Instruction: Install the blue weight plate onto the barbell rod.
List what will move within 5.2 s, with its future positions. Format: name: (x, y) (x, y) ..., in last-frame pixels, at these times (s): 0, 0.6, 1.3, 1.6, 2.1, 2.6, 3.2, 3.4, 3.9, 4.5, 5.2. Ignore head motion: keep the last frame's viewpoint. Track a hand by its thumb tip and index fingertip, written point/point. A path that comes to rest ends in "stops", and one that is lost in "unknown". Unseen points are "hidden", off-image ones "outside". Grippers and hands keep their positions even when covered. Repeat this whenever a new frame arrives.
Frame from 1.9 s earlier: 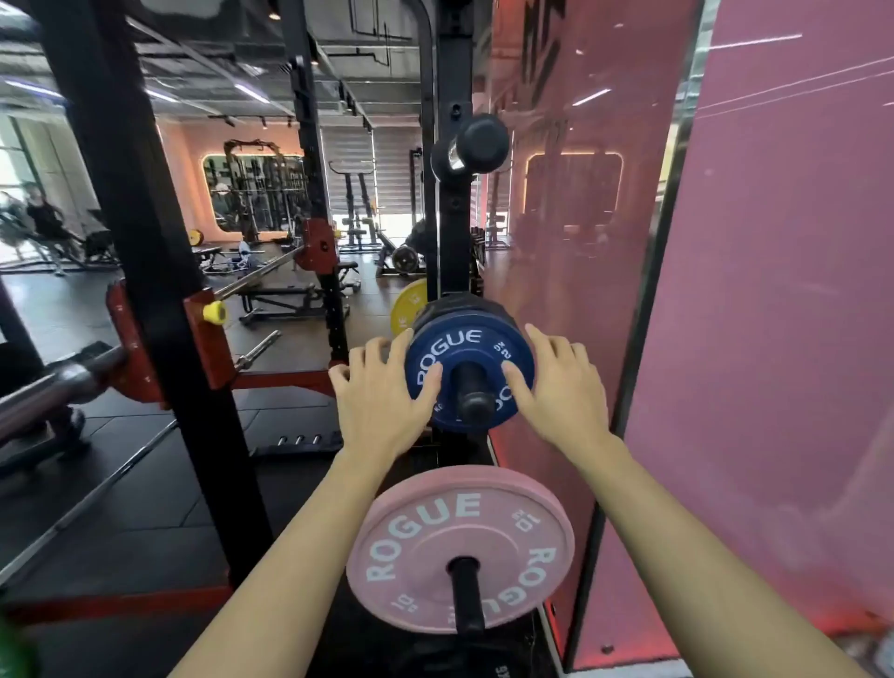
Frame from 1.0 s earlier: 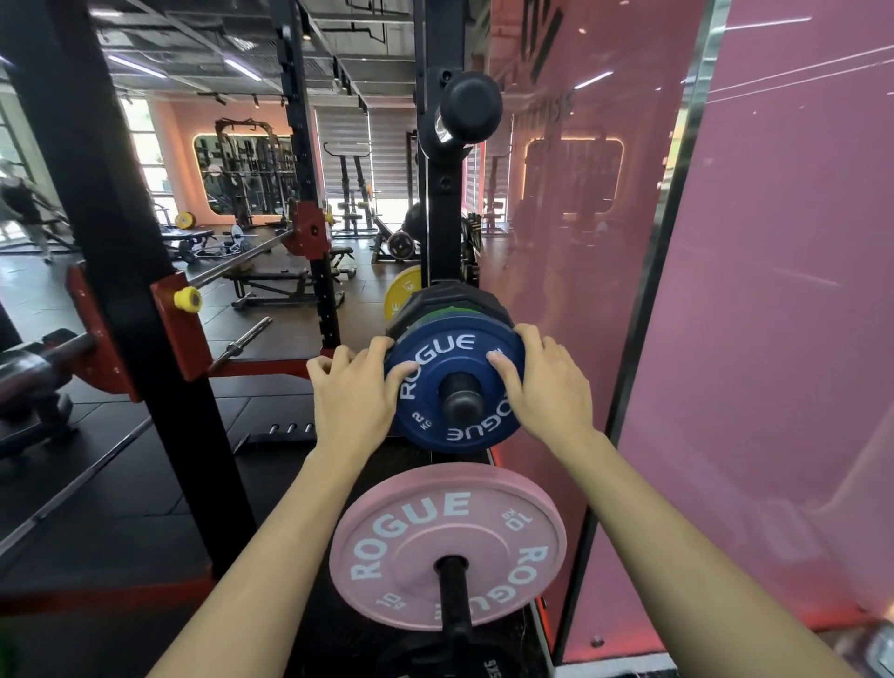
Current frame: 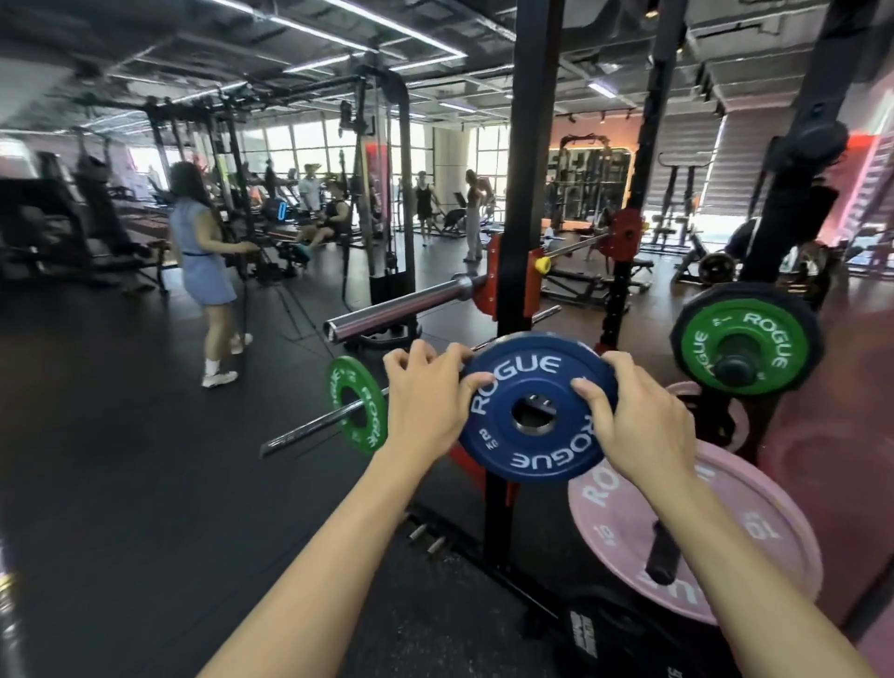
blue Rogue weight plate: (535, 410) (330, 380) (321, 337) (334, 331) (350, 330) (349, 329) (368, 327) (383, 320) (420, 305) (457, 293) (464, 289)
left hand: (479, 366)/(456, 358) (271, 337)/(264, 334) (281, 303)/(277, 302) (300, 297)/(300, 295) (320, 298)/(324, 293) (320, 310)/(320, 283) (339, 305)/(339, 288) (355, 300)/(353, 283) (396, 288)/(392, 274) (437, 278)/(431, 265) (442, 275)/(433, 265)
right hand: (572, 379)/(593, 365) (344, 345)/(372, 332) (324, 309)/(351, 307) (332, 303)/(358, 303) (340, 306)/(371, 302) (341, 313)/(367, 300) (361, 315)/(394, 301) (379, 309)/(412, 295) (420, 293)/(450, 283) (456, 281)/(485, 277) (466, 280)/(497, 277)

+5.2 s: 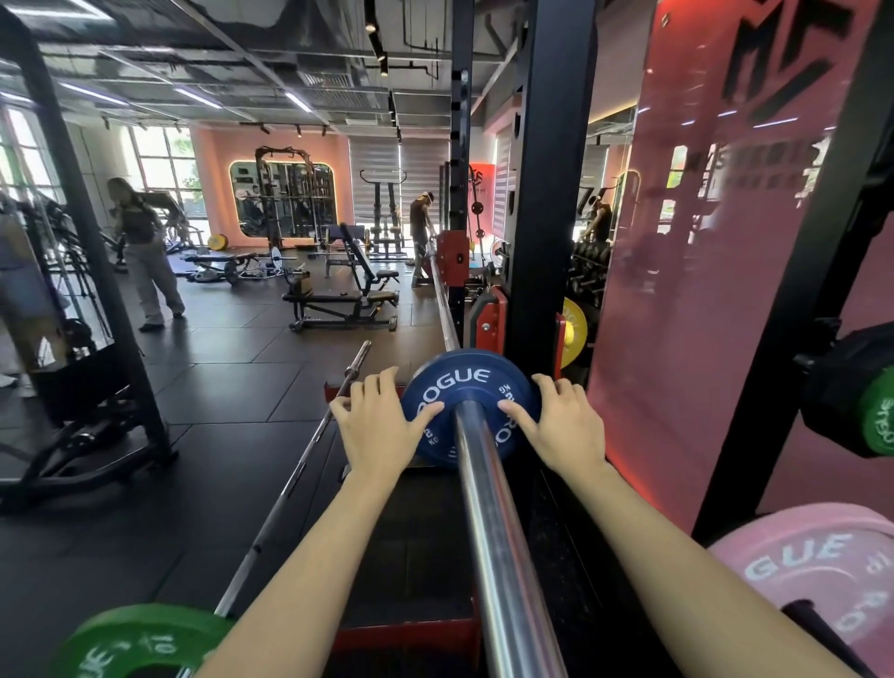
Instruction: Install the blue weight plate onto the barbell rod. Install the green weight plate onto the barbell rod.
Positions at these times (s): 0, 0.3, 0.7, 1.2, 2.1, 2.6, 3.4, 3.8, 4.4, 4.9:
small green Rogue weight plate: (881, 412) (881, 412) (881, 412) (881, 412) (881, 412) (881, 412) (881, 412) (881, 412) outside outside
left hand: (439, 401)/(388, 378) (438, 433)/(383, 411) (444, 506)/(374, 475) outside unknown
right hand: (507, 401)/(543, 378) (532, 426)/(567, 397) (581, 496)/(604, 451) outside unknown

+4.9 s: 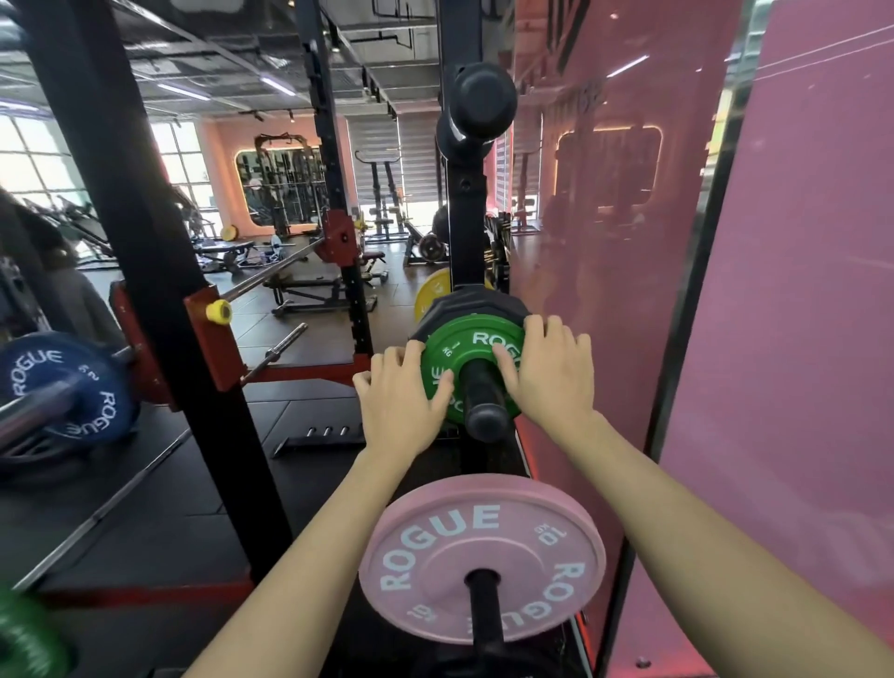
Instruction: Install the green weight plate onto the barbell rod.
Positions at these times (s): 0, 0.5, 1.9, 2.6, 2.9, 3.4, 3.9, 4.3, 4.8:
small green Rogue weight plate: (475, 370) (478, 377) (324, 582) outside outside outside outside outside outside
left hand: (444, 370)/(419, 355) (448, 375)/(425, 355) (207, 602)/(170, 575) outside outside outside outside outside outside
right hand: (502, 344)/(535, 338) (494, 341)/(532, 337) (360, 575)/(406, 514) outside outside outside outside outside outside

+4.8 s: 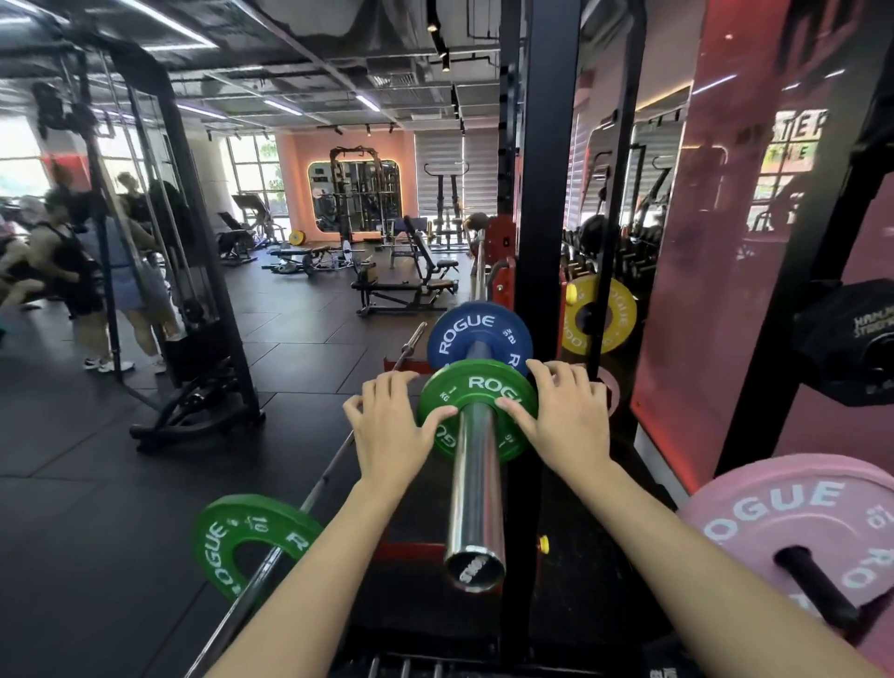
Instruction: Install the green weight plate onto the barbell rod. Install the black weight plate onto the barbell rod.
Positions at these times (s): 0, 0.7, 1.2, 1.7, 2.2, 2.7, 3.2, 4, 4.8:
small green Rogue weight plate: (476, 410) (480, 356) stops
left hand: (454, 403)/(411, 381) (464, 348)/(422, 324) (460, 352)/(430, 322) (448, 374)/(426, 349) (438, 458)/(402, 419) (704, 619)/(611, 513) outside outside (844, 359)/(806, 331)
right hand: (503, 396)/(538, 367) (496, 341)/(534, 314) (500, 346)/(534, 321) (512, 370)/(543, 345) (511, 446)/(546, 401) (792, 608)/(840, 521) outside outside outside

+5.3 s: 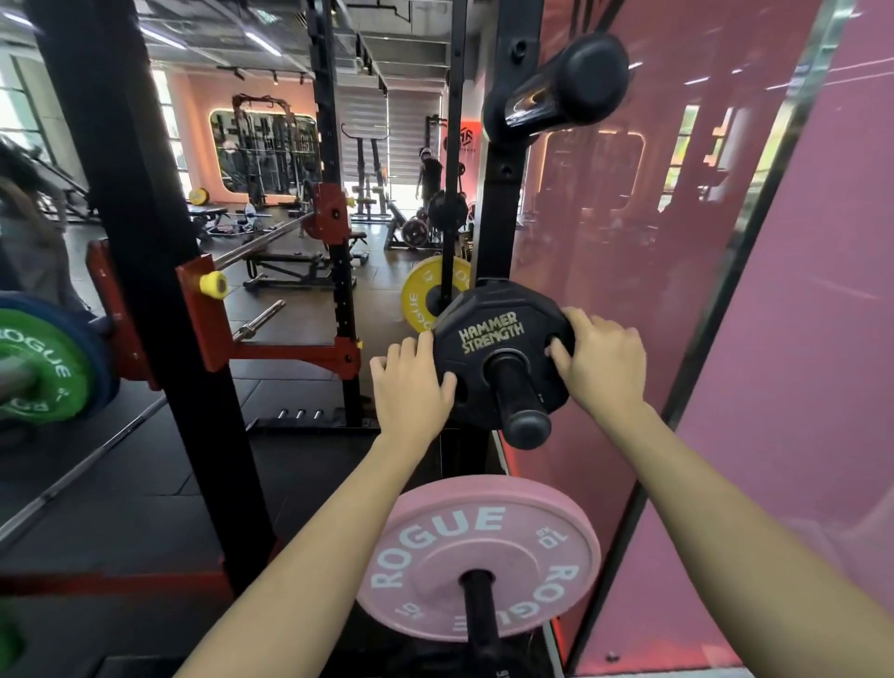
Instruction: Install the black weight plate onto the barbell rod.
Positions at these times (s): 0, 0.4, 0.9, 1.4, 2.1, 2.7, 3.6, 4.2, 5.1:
black Hammer Strength weight plate: (503, 361) (518, 403) (491, 507) outside outside outside outside outside outside
left hand: (443, 372)/(425, 348) (448, 410)/(436, 370) (390, 526)/(378, 453) outside unknown
right hand: (561, 339)/(574, 320) (592, 386)/(609, 372) (593, 494)/(605, 457) outside outside outside outside outside outside

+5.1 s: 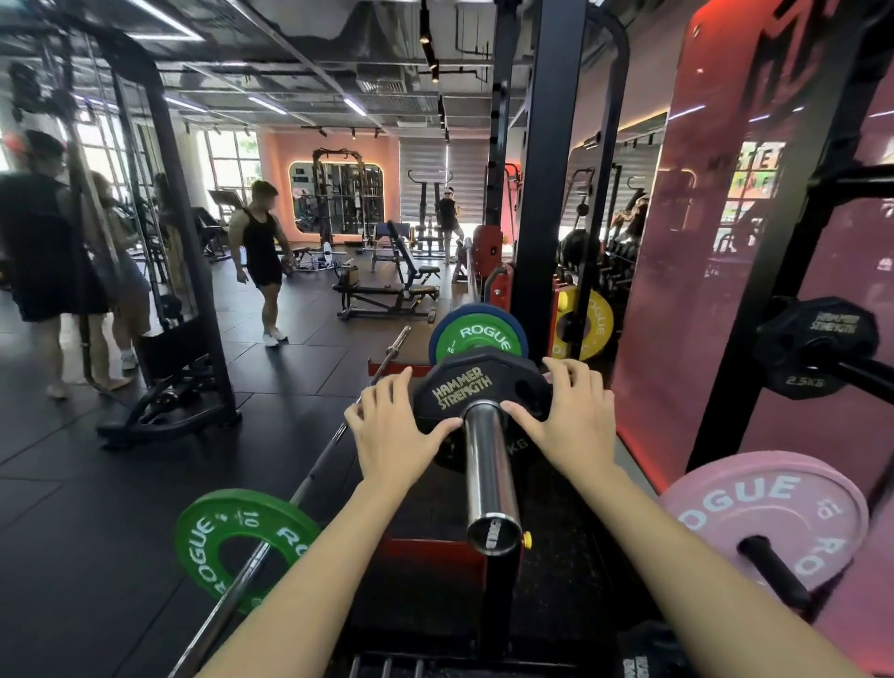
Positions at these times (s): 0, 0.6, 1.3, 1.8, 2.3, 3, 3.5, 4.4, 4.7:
black Hammer Strength weight plate: (481, 411) (479, 364) (479, 359) stops
left hand: (459, 414)/(404, 372) (460, 358)/(430, 324) (447, 358)/(418, 319) (426, 414)/(405, 371) (490, 599)/(452, 518) outside outside outside/(844, 346) (809, 353)/(775, 326)
right hand: (507, 400)/(551, 362) (500, 353)/(532, 323) (500, 346)/(529, 322) (506, 413)/(536, 384) (606, 604)/(643, 544) outside outside outside outside

